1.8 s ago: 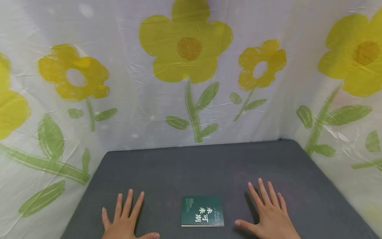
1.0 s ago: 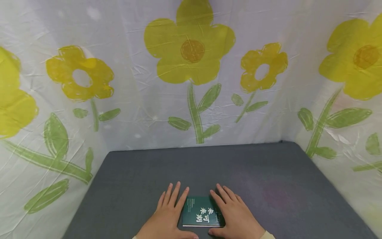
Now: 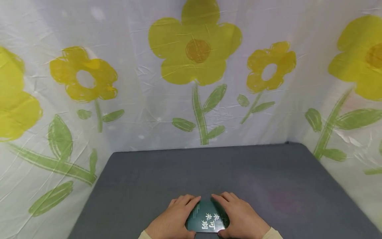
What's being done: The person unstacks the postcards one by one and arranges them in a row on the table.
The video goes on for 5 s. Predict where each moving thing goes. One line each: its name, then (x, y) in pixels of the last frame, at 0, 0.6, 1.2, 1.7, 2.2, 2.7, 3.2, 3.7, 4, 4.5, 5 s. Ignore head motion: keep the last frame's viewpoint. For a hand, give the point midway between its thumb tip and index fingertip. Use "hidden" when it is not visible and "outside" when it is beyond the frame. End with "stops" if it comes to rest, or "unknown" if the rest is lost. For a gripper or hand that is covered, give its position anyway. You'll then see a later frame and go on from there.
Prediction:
green postcard with large white calligraphy: (208, 216) (207, 218) (182, 207) (144, 195) (132, 189) (132, 188) (132, 189) stops
red postcard: hidden hidden (199, 222) (199, 222) (199, 222) (199, 222) (199, 222) (199, 222) (208, 220) stops
left hand: (197, 214) (196, 215) (172, 204) (137, 191) (125, 188) (125, 187) (125, 187) (181, 207) (195, 217) stops
right hand: (210, 214) (210, 217) (188, 206) (152, 193) (140, 188) (141, 188) (152, 187) (195, 204) (208, 218) (211, 219) (211, 220)

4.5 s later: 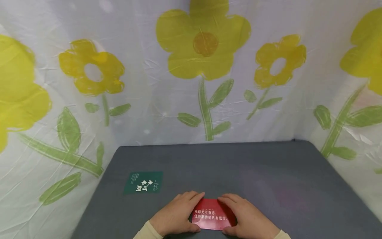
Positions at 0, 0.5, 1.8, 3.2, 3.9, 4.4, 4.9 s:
red postcard: (213, 214) (213, 213) (197, 204) (171, 179) (171, 180) (180, 174) (180, 174)
left hand: (201, 211) (201, 212) (188, 201) (165, 180) (170, 181) (204, 214) (200, 215)
right hand: (215, 214) (216, 215) (204, 203) (181, 181) (187, 180) (210, 204) (212, 212)

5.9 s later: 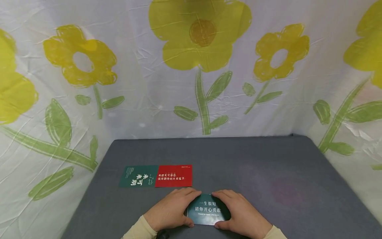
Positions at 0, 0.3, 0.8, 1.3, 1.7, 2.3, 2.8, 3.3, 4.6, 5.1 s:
teal postcard with horizontal text: (208, 209) (208, 210) (212, 193) (212, 177) (210, 174) (210, 174) (213, 171) stops
left hand: (196, 209) (196, 209) (199, 191) (198, 175) (197, 173) (197, 173) (193, 189) (195, 206) stops
right hand: (209, 208) (209, 208) (214, 192) (211, 176) (211, 174) (211, 174) (213, 191) (211, 208) stops

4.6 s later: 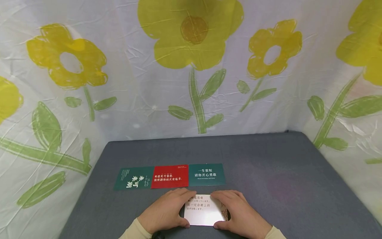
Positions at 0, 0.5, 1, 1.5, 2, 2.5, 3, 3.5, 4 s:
pale pink postcard with red text: (205, 210) (206, 210) (205, 210) (206, 210) (217, 202) (240, 182) (243, 173) stops
left hand: (191, 209) (191, 209) (192, 209) (192, 209) (203, 200) (226, 180) (230, 171) stops
right hand: (209, 210) (209, 210) (208, 210) (209, 209) (219, 201) (243, 183) (245, 172) stops

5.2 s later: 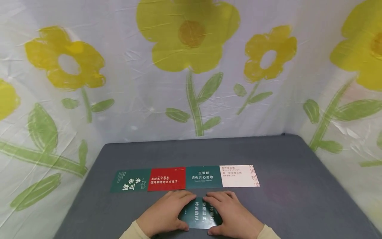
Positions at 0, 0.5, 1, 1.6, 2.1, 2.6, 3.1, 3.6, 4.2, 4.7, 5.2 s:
teal postcard with three text columns: (200, 213) (200, 213) (200, 213) (199, 214) (200, 213) (200, 213) (200, 212) (201, 212) (202, 211) (230, 196) (259, 177)
left hand: (191, 212) (191, 213) (190, 213) (190, 213) (190, 213) (190, 211) (191, 211) (192, 210) (194, 209) (219, 193) (249, 174)
right hand: (201, 215) (203, 213) (202, 212) (201, 212) (201, 212) (201, 212) (200, 212) (201, 213) (204, 212) (231, 196) (259, 175)

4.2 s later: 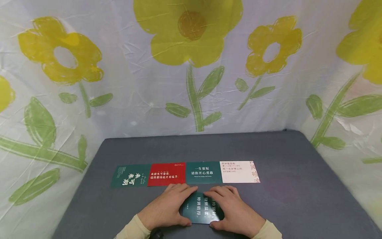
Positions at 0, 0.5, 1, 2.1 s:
teal postcard with three text columns: (202, 207) (230, 192) (260, 173) (272, 170)
left hand: (194, 205) (219, 189) (249, 171) (262, 168)
right hand: (204, 208) (231, 192) (260, 171) (272, 168)

